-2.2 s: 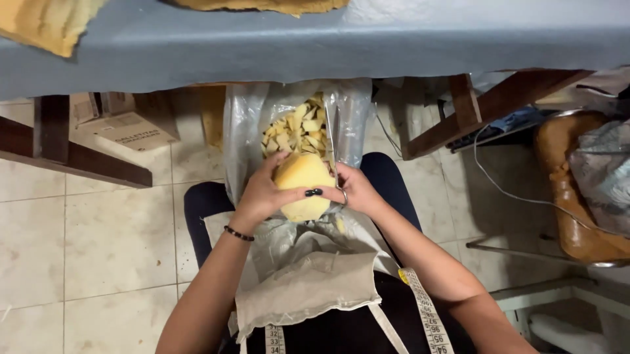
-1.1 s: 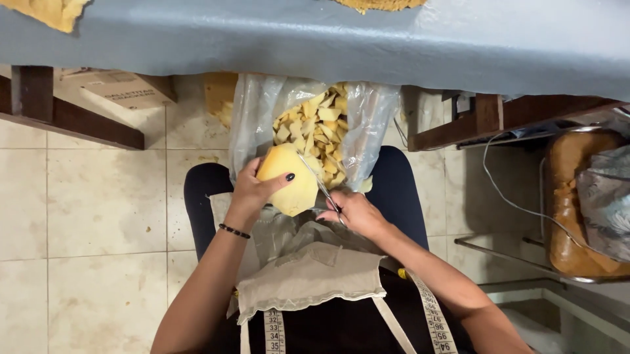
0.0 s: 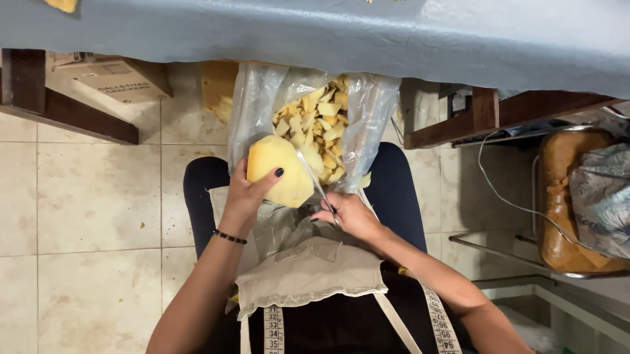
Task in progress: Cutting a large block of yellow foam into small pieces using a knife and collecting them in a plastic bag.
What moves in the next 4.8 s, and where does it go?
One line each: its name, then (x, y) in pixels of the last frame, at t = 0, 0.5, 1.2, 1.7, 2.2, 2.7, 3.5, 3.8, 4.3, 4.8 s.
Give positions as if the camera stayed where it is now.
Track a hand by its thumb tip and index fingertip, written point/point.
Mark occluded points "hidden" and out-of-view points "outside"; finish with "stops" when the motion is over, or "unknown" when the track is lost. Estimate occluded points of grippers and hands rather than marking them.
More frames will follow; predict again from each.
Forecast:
yellow foam block: (281, 171) (275, 169) (270, 170) (274, 169) (257, 165) (271, 169) (275, 172) (275, 171) (276, 174) (268, 172)
left hand: (284, 165)/(265, 157) (275, 170)/(255, 158) (274, 168)/(256, 157) (279, 173)/(262, 154) (269, 167)/(244, 150) (278, 175)/(261, 161) (292, 180)/(270, 165) (287, 177)/(267, 164) (291, 182)/(270, 162) (275, 180)/(254, 163)
right hand: (315, 216)/(328, 212) (321, 230)/(333, 200) (323, 207)/(333, 203) (313, 221)/(326, 212) (321, 225)/(326, 205) (310, 216)/(324, 210) (307, 220)/(319, 209) (305, 217)/(319, 212) (308, 220)/(321, 210) (319, 213)/(329, 209)

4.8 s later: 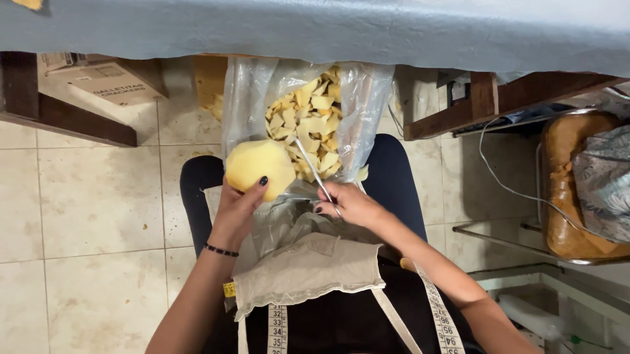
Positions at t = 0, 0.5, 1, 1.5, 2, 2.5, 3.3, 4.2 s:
yellow foam block: (260, 168) (273, 175) (272, 179) (279, 179) (277, 178) (272, 171) (275, 174) (274, 168)
metal scissors: (315, 174) (311, 184) (316, 190) (314, 183) (313, 183) (320, 170) (314, 191) (320, 186)
left hand: (267, 176)/(246, 160) (285, 184)/(268, 159) (280, 191)/(261, 165) (286, 193)/(271, 162) (294, 184)/(278, 163) (282, 174)/(262, 158) (287, 185)/(272, 163) (275, 178)/(261, 167)
right hand: (315, 208)/(326, 203) (305, 212)/(322, 200) (319, 225)/(327, 199) (310, 213)/(326, 205) (311, 219)/(327, 190) (318, 202)/(330, 198) (315, 229)/(321, 214) (312, 226)/(326, 196)

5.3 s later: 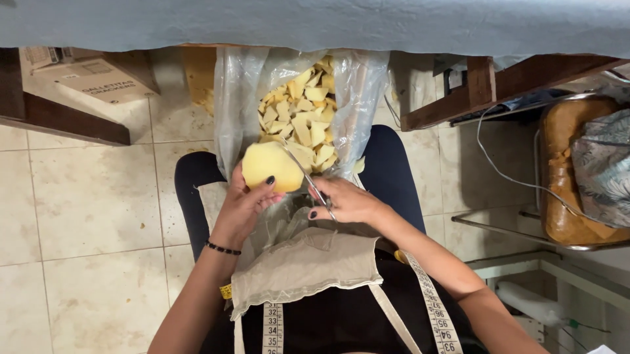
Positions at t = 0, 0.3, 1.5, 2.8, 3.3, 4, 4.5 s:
yellow foam block: (272, 167) (270, 162) (287, 190) (266, 168) (266, 166) (275, 171) (272, 169)
metal scissors: (310, 181) (308, 178) (315, 167) (309, 179) stops
left hand: (272, 179)/(252, 156) (267, 173)/(251, 153) (289, 202)/(275, 162) (265, 167)/(244, 148) (272, 171)/(250, 143) (280, 171)/(270, 142) (276, 164)/(267, 143)
right hand: (306, 216)/(314, 198) (304, 207)/(320, 201) (310, 195)/(312, 167) (310, 212)/(311, 196) (303, 205)/(317, 197) (312, 206)/(329, 185) (310, 208)/(323, 190)

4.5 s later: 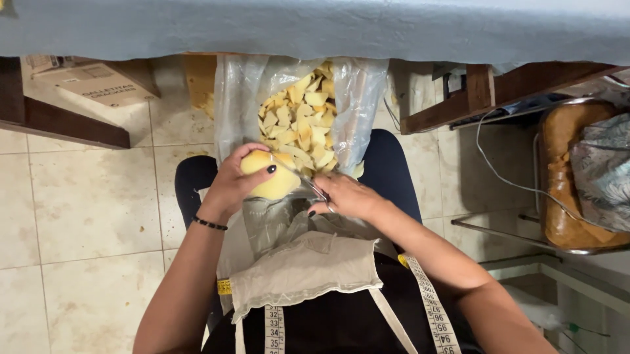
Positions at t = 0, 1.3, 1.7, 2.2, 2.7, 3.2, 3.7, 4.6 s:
yellow foam block: (271, 174) (287, 188) (282, 179) (277, 164) (289, 176) (286, 170) (283, 162) (277, 162)
metal scissors: (305, 180) (317, 172) (315, 186) (311, 166) (323, 173) (315, 163) (344, 180) (320, 158)
left hand: (274, 170)/(266, 148) (291, 201)/(279, 167) (286, 185)/(279, 158) (281, 161)/(278, 140) (295, 180)/(295, 151) (300, 169)/(293, 148) (288, 169)/(283, 137) (283, 157)/(276, 136)
right hand: (308, 213)/(322, 194) (306, 197)/(310, 181) (315, 227)/(327, 195) (314, 199)/(329, 187) (327, 210)/(333, 175) (322, 195)/(337, 177) (335, 207)/(340, 182) (322, 189)/(337, 179)

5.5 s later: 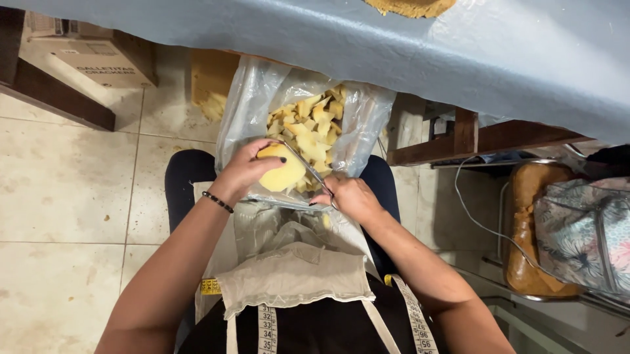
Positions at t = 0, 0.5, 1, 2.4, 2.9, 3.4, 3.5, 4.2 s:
metal scissors: (315, 175) (316, 185) (310, 184) (312, 171) (313, 189) (310, 181) (310, 179) (306, 174)
right hand: (313, 200)/(329, 192) (315, 224)/(324, 201) (307, 215)/(322, 208) (308, 198)/(322, 192) (309, 219)/(314, 203) (305, 207)/(319, 205) (307, 208)/(320, 206) (307, 207)/(327, 193)

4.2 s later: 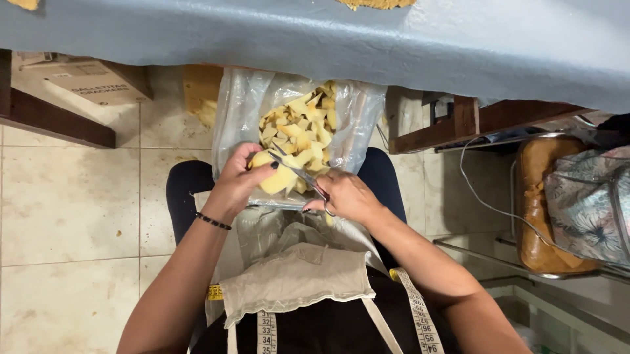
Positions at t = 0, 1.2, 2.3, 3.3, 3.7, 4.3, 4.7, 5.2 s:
yellow foam block: (274, 172) (301, 174) (277, 184) (284, 181) (286, 185) (281, 193) (280, 188) (276, 176)
metal scissors: (303, 175) (340, 158) (306, 189) (306, 183) (306, 184) (311, 193) (305, 184) (318, 177)
left hand: (274, 165)/(263, 149) (276, 191)/(269, 153) (280, 182)/(279, 163) (292, 175)/(291, 165) (293, 182)/(293, 173) (290, 195)/(292, 180) (289, 185)/(284, 174) (282, 175)/(272, 154)
right hand: (307, 208)/(326, 193) (308, 178)/(312, 178) (305, 223)/(321, 200) (305, 213)/(318, 202) (303, 214)/(320, 202) (316, 237)/(323, 202) (309, 219)/(328, 201) (316, 207)/(330, 197)

